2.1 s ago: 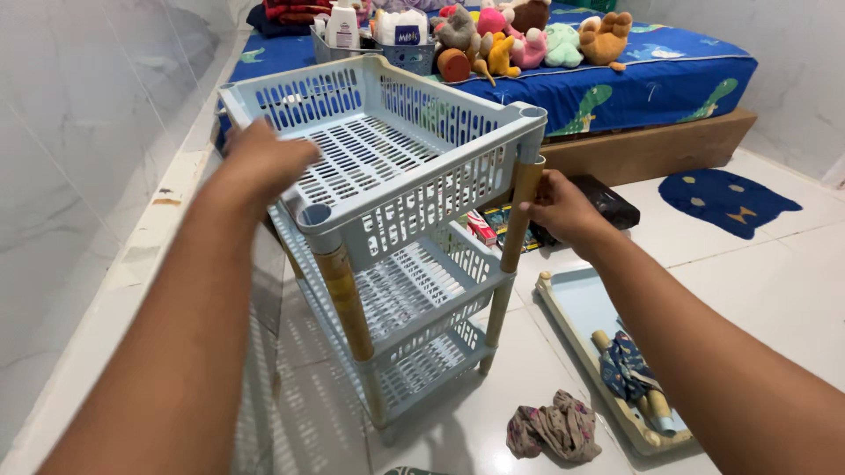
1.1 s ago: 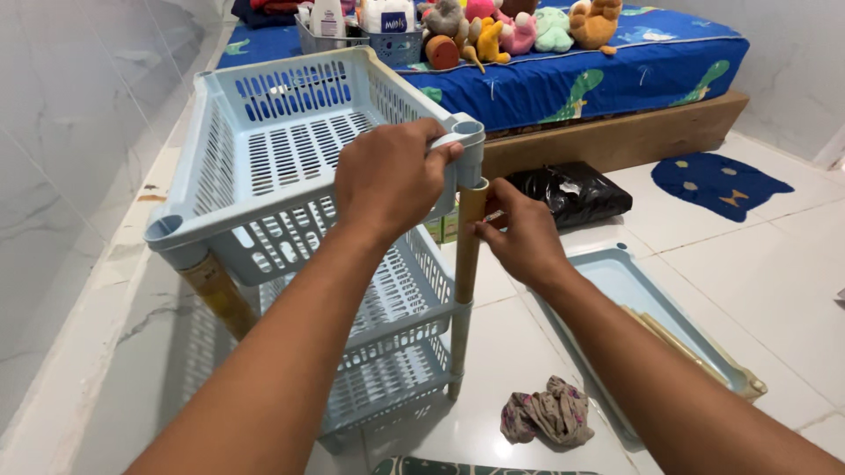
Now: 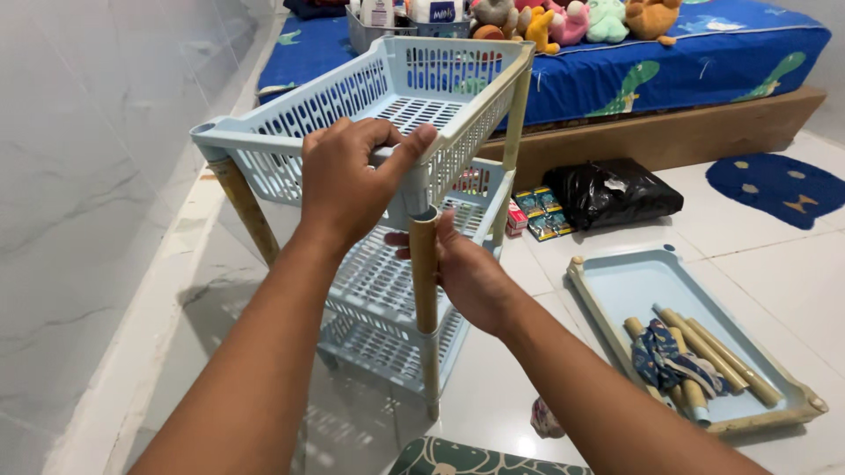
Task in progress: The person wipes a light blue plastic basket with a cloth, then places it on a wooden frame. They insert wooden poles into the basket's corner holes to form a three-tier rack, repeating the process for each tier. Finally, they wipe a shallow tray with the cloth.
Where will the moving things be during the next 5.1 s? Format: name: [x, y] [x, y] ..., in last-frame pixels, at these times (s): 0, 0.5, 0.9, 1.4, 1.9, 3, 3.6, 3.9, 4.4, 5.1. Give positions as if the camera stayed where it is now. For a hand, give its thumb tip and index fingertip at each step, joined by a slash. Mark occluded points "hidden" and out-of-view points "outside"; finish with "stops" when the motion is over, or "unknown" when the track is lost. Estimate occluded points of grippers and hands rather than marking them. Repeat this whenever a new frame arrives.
light blue plastic basket rack: [383, 218] [382, 227] [373, 225] [395, 215] [398, 217] [407, 229] [408, 237] [393, 229] [380, 287] [380, 287]
left hand: [428, 139]/[398, 161] [441, 173]/[404, 187] [409, 196]/[413, 154] [261, 136]/[257, 113] [273, 116]/[256, 103] [148, 158]/[213, 141] [201, 209]/[222, 204] [208, 244]/[218, 247] [454, 279]/[454, 276] [620, 365]/[621, 373]
right hand: [445, 215]/[406, 230] [445, 218]/[405, 246] [444, 216]/[389, 230] [555, 142]/[553, 145] [562, 149]/[561, 148] [540, 104]/[556, 118] [562, 98]/[556, 117] [577, 81]/[560, 95] [651, 265]/[628, 260] [700, 437]/[697, 426]

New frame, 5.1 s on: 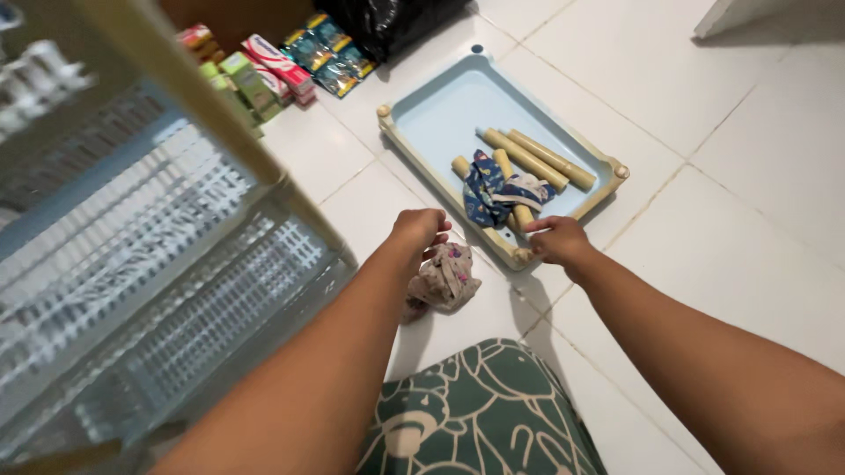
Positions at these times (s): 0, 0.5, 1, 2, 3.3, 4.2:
wooden pole with blue tip: [512, 187] [515, 181] [471, 221] [399, 224] [420, 242] [420, 231]
beige floral cloth: [445, 277] [445, 277] [445, 277] [434, 286] [405, 265] [428, 314]
dark blue patterned cloth: [500, 191] [500, 191] [500, 191] [500, 191] [500, 191] [474, 183]
left hand: [440, 217]/[445, 224] [470, 238]/[472, 245] [461, 260]/[461, 270] [393, 260]/[409, 278] [423, 283]/[408, 317] [432, 228]/[429, 234]
right hand: [530, 243]/[527, 232] [513, 232]/[552, 216] [471, 279]/[466, 277] [457, 264]/[451, 275] [415, 255]/[415, 265] [497, 209]/[512, 183]

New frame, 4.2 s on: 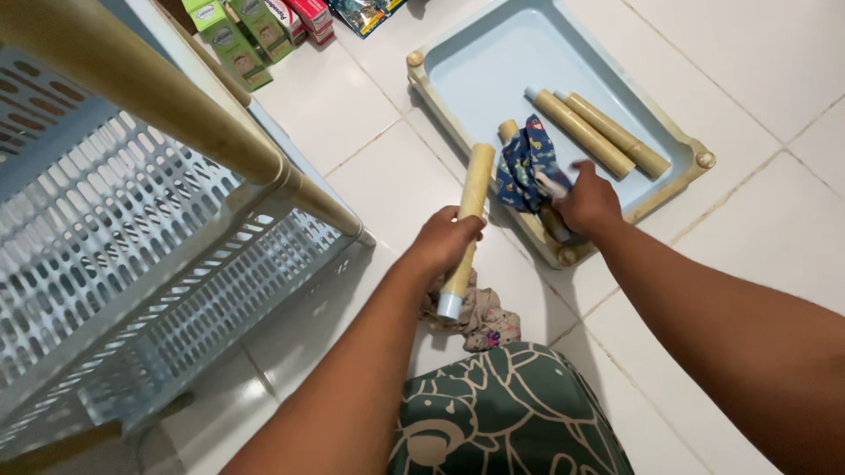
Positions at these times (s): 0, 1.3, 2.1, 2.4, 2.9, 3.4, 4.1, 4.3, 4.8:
light blue plastic basket rack: [145, 224] [145, 224] [145, 224] [145, 224] [145, 224] [31, 180] [27, 143] [21, 148] [0, 162]
wooden pole with blue tip: [467, 227] [509, 251] [450, 162] [481, 152] outside hidden hidden hidden hidden
dark blue patterned cloth: [531, 168] [527, 218] [540, 213] [564, 216] stops
left hand: [479, 220]/[473, 223] [449, 207]/[464, 231] [457, 138]/[439, 141] [504, 135]/[473, 115] outside unknown
right hand: [553, 199]/[574, 170] [541, 187]/[565, 188] [564, 184]/[583, 164] [516, 205]/[506, 155] outside unknown

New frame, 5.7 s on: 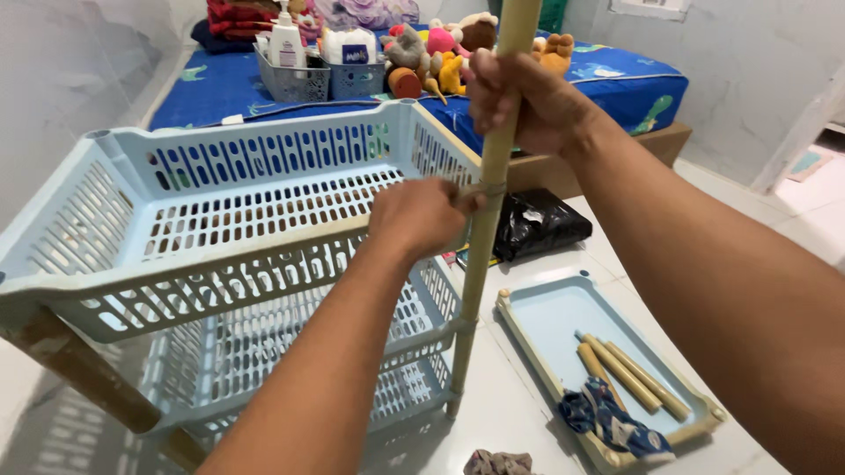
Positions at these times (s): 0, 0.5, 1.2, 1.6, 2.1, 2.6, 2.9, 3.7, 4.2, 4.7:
light blue plastic basket rack: [271, 284] [271, 284] [281, 281] [291, 287] [358, 340] stops
wooden pole with blue tip: [508, 79] [510, 81] [515, 83] [519, 113] hidden hidden hidden hidden hidden hidden
wooden pole with blue tip: [601, 376] [601, 376] [601, 376] [601, 376] [601, 376] [601, 376] [616, 375] [566, 354] [537, 391] [555, 410]
beige floral cloth: [498, 463] [498, 463] [498, 463] [498, 463] [498, 463] [498, 463] [498, 463] [498, 463] [545, 470] [561, 399]
left hand: [483, 196]/[461, 200] [483, 198]/[459, 219] [485, 196]/[459, 212] [522, 222]/[510, 188] [557, 382]/[555, 362] [559, 403]/[562, 400] [561, 410]/[560, 406] [545, 410]/[527, 407] [513, 433]/[500, 432] [521, 444]/[526, 452]
right hand: [494, 58]/[505, 81] [478, 65]/[494, 96] [484, 73]/[480, 89] [591, 166]/[575, 169] [621, 460]/[616, 451] [626, 435]/[616, 427] [619, 439]/[622, 431] [543, 432]/[546, 410] [559, 472]/[551, 472] [572, 390]/[566, 393]

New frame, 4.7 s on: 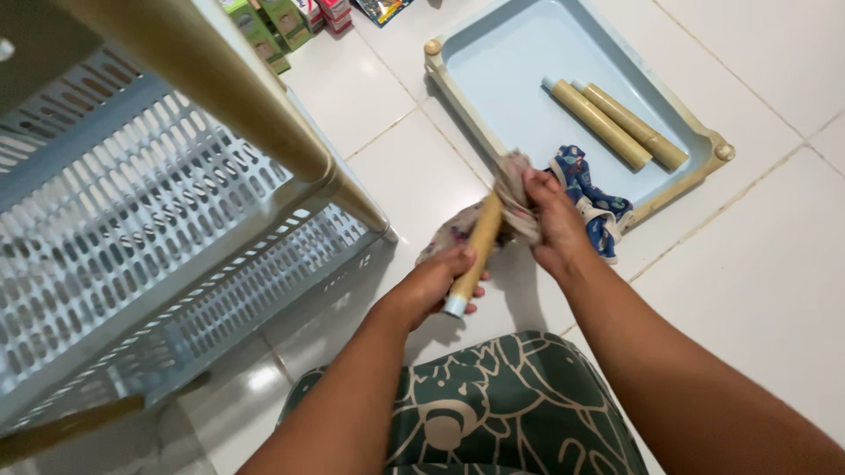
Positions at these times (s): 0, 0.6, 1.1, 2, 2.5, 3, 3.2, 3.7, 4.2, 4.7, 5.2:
wooden pole with blue tip: [478, 248] [498, 185] [479, 175] [500, 228] [565, 252] [566, 224] [564, 211] [533, 138] [523, 183] [387, 366] outside
beige floral cloth: [499, 208] [493, 204] [489, 243] [306, 451] stops
dark blue patterned cloth: [588, 201] [588, 201] [588, 201] [567, 194] [537, 191] [555, 191] [552, 185] [518, 243] [570, 218] [521, 238] [521, 238]
left hand: [468, 252]/[479, 252] [496, 242]/[473, 234] [484, 155]/[471, 178] [505, 175]/[484, 184] [561, 241]/[545, 261] [480, 194]/[510, 224] [441, 199]/[472, 208] [517, 154]/[514, 176] [528, 178]/[501, 167] [484, 229]/[460, 201] [187, 329]/[155, 263]
right hand: [530, 167]/[522, 171] [476, 188]/[474, 195] [459, 248]/[482, 220] [605, 174]/[582, 179] [571, 160]/[564, 164] [567, 162]/[550, 170] [557, 166]/[537, 173] [527, 198]/[521, 208] [586, 156]/[587, 162] [452, 167]/[462, 151] [78, 324]/[103, 223]

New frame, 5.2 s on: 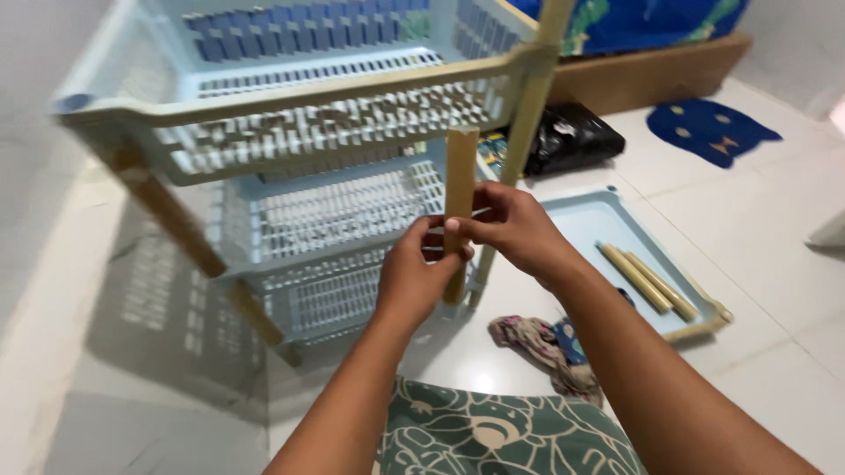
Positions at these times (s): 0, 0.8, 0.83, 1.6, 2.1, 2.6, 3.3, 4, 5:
light blue plastic basket rack: [323, 185] [323, 185] [323, 185] [332, 184] [319, 173] [311, 155] [320, 148] [336, 161] [312, 175]
wooden pole with blue tip: [458, 218] [112, 58] [106, 40] outside outside outside outside outside [24, 59]
left hand: [469, 248]/[452, 224] [143, 122]/[128, 98] [126, 121]/[110, 97] [138, 140]/[79, 103] outside outside outside outside [431, 202]/[411, 156]
right hand: [452, 222]/[454, 200] [119, 64]/[138, 35] [109, 41]/[132, 17] outside outside [237, 125]/[252, 125] [258, 126]/[250, 125] [254, 131]/[259, 111] [495, 248]/[483, 235]

